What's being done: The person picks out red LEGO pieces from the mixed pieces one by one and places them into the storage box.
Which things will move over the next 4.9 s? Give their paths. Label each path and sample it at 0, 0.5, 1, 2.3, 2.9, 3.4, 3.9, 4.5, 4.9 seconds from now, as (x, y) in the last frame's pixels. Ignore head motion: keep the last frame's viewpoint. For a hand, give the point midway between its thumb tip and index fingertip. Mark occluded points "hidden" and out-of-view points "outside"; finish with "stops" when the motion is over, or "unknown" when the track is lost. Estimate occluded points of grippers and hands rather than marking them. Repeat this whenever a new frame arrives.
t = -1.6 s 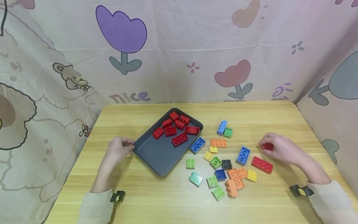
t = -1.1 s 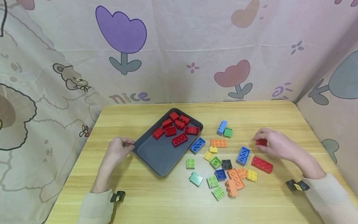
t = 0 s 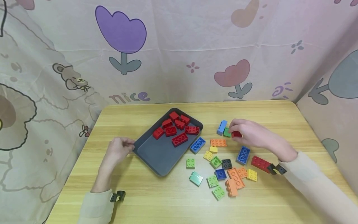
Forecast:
small square red brick: (237, 134) (224, 133) (211, 133) (184, 132) (171, 133) (163, 135) (157, 137) hidden hidden
right hand: (230, 138) (217, 138) (203, 138) (176, 138) (165, 138) (157, 141) (152, 142) (148, 145) (146, 147)

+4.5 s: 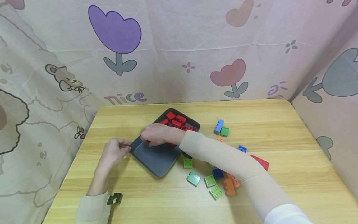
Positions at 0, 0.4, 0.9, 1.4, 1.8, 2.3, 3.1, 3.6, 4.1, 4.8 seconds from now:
right hand: (145, 146) (143, 148) (141, 150) (138, 151) (137, 152) (138, 152) (148, 145) (157, 138) (171, 130) (185, 124)

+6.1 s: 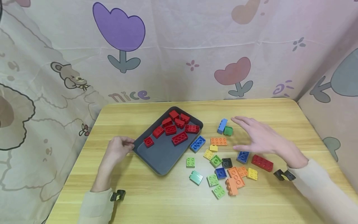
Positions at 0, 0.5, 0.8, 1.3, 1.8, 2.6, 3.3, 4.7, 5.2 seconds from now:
long red brick: (262, 163) (262, 163) (262, 163) (262, 163) (261, 163) (261, 162) (263, 159) (237, 147) (223, 144)
right hand: (230, 133) (242, 144) (247, 152) (250, 160) (250, 163) (252, 164) (253, 161) (229, 150) (215, 149)

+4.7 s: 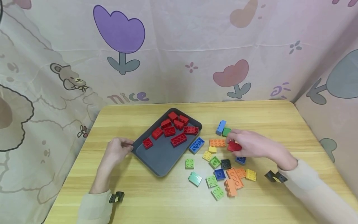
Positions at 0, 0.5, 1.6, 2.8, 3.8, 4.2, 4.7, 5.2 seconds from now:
long red brick: (236, 147) (222, 145) (200, 141) (180, 140) (165, 142) (160, 140) (158, 142) (158, 145)
right hand: (228, 151) (213, 150) (191, 145) (172, 142) (157, 146) (154, 144) (151, 145) (152, 148)

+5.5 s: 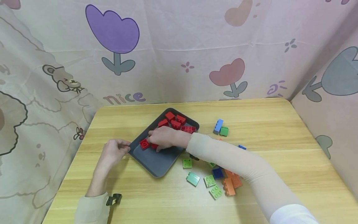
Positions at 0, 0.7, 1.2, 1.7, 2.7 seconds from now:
right hand: (149, 149) (148, 148) (153, 145) (160, 141) (188, 133)

